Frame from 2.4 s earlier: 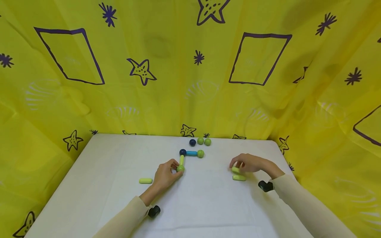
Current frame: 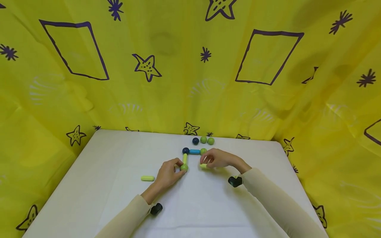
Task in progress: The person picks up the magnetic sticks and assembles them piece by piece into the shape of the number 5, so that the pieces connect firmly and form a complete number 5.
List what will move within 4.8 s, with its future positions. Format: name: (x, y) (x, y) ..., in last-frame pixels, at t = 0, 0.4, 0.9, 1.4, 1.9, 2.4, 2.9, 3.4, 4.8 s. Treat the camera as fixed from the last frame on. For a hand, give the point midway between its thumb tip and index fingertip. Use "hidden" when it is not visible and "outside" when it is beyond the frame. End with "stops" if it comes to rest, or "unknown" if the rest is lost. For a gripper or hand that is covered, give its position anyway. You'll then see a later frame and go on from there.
light green magnetic stick: (205, 166) (198, 167) (193, 169) stops
right hand: (207, 166) (200, 168) (196, 169) (196, 169) (196, 169) (199, 169) (207, 164) (211, 149) (214, 141)

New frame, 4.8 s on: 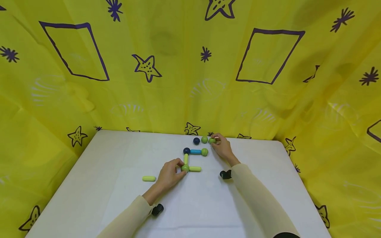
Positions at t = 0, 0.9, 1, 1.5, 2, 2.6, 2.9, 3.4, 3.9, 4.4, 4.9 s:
green magnetic ball: (212, 141) (212, 141) (213, 141) (217, 143) (218, 151) (210, 163) (208, 167) (207, 168) (206, 168) (205, 169) (205, 166)
right hand: (215, 141) (215, 141) (215, 141) (219, 143) (220, 151) (213, 164) (210, 168) stops

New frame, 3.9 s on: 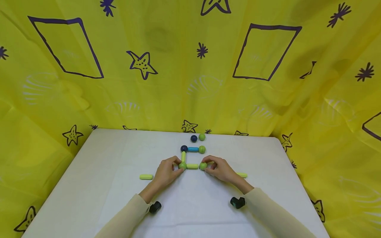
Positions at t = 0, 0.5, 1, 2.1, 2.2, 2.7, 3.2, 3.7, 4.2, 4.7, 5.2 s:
light green magnetic stick: (241, 175) (241, 175) (241, 175) hidden hidden (240, 174) (241, 175) (240, 174) (235, 170) (232, 170) (220, 172)
right hand: (207, 167) (206, 167) (206, 164) (228, 168) (231, 170) (239, 175) (240, 176) (240, 175) (238, 170) (234, 172) (222, 173)

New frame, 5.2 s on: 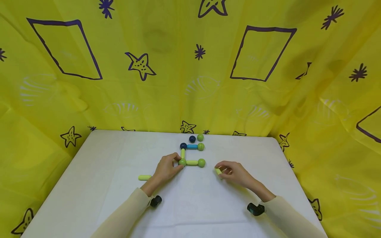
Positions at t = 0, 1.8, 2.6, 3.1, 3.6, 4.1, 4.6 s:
light green magnetic stick: (218, 172) (202, 171) stops
right hand: (220, 173) (203, 173) (203, 173) (205, 173) (215, 167) (216, 158) (210, 145)

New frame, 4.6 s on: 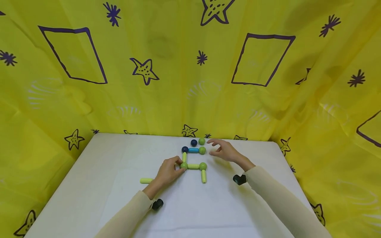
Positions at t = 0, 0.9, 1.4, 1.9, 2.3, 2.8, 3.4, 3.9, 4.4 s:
green magnetic ball: (202, 141) (202, 141) (202, 141) (202, 141) (205, 141) (211, 145) (214, 161) (212, 179) (210, 186)
right hand: (211, 148) (204, 141) (204, 141) (205, 142) (207, 142) (214, 146) (217, 163) (215, 181) (213, 188)

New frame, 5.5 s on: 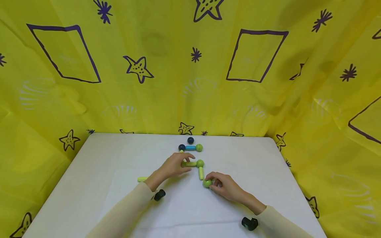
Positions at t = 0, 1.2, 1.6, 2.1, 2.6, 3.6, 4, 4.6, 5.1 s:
left hand: (195, 164) (206, 176) (207, 175) (206, 173) (205, 173) (204, 173) (198, 170) (171, 168) (153, 175)

